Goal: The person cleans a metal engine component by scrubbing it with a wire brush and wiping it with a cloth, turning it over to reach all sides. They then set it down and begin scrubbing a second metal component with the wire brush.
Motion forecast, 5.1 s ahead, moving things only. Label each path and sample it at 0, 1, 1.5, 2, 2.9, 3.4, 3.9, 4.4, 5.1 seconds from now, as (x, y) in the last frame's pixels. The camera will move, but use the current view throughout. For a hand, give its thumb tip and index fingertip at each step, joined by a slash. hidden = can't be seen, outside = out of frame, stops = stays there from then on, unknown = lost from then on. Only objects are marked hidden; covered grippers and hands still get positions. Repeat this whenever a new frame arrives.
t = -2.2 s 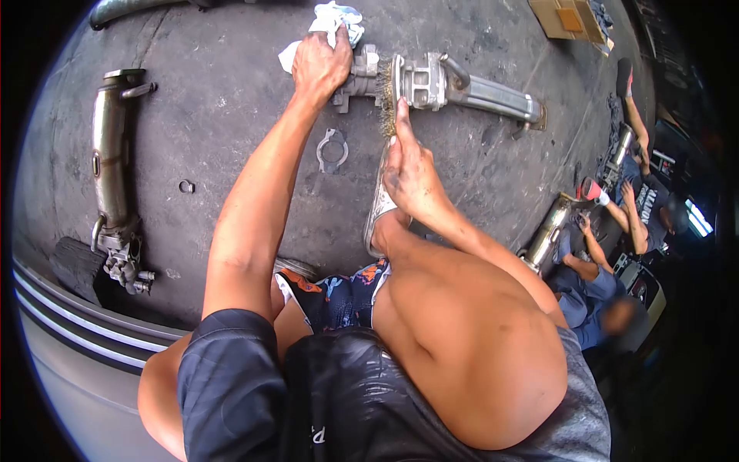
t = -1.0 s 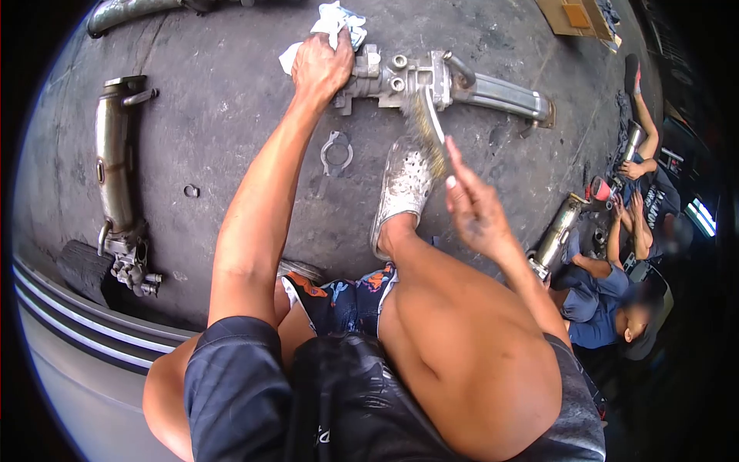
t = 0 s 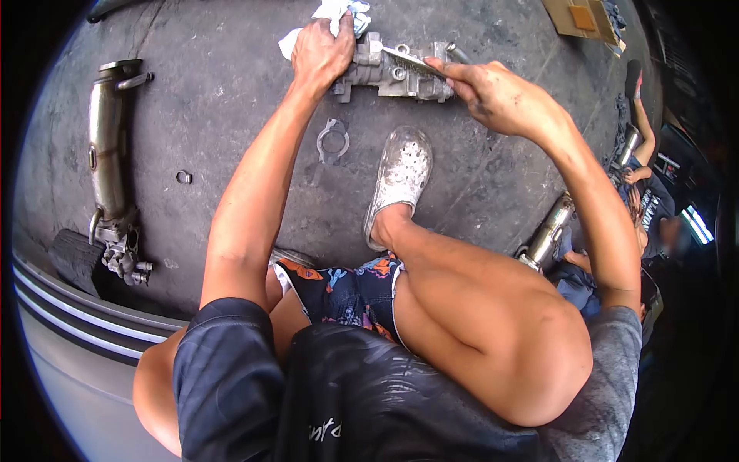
wire brush with brass bristles: (409, 62) (453, 111) (431, 74) (411, 73) (437, 76) (402, 38) (409, 22) (427, 23) (423, 41)
left hand: (351, 15)/(331, 29) (352, 14)/(328, 27) (352, 16)/(329, 27) (353, 16)/(332, 27) (348, 12)/(329, 23) (350, 16)/(326, 21) (346, 14)/(322, 22) (335, 8)/(324, 2) (335, 20)/(326, 6)
right hand: (462, 84)/(433, 61) (489, 139)/(473, 110) (488, 90)/(470, 75) (461, 89)/(449, 74) (463, 134)/(454, 102) (409, 111)/(413, 75) (397, 80)/(397, 67) (459, 31)/(447, 25) (464, 34)/(451, 32)

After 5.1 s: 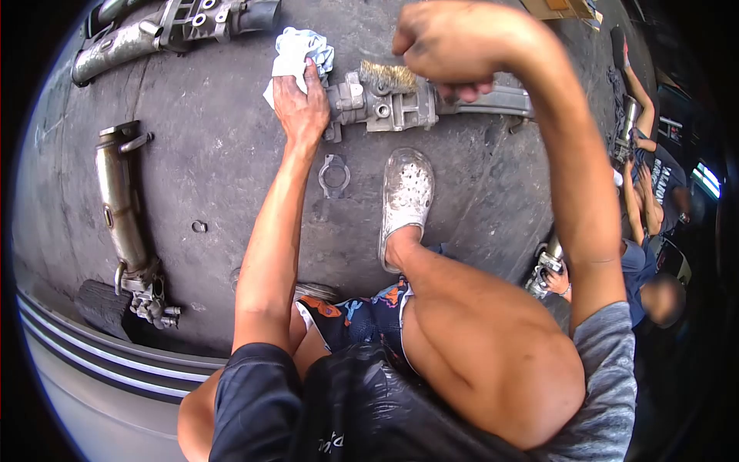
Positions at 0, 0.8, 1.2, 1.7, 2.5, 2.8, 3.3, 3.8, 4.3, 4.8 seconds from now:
wire brush with brass bristles: (389, 72) (377, 78) (379, 71) (404, 64) (416, 73) (410, 71) (418, 88) (385, 70) (390, 70) (336, 78)
right hand: (426, 57)/(416, 55) (395, 62)/(419, 75) (381, 53)/(394, 66) (430, 50)/(419, 45) (454, 66)/(473, 82) (443, 58)/(459, 73) (452, 69)/(460, 79) (410, 44)/(428, 55) (414, 41)/(429, 62) (359, 85)/(354, 74)

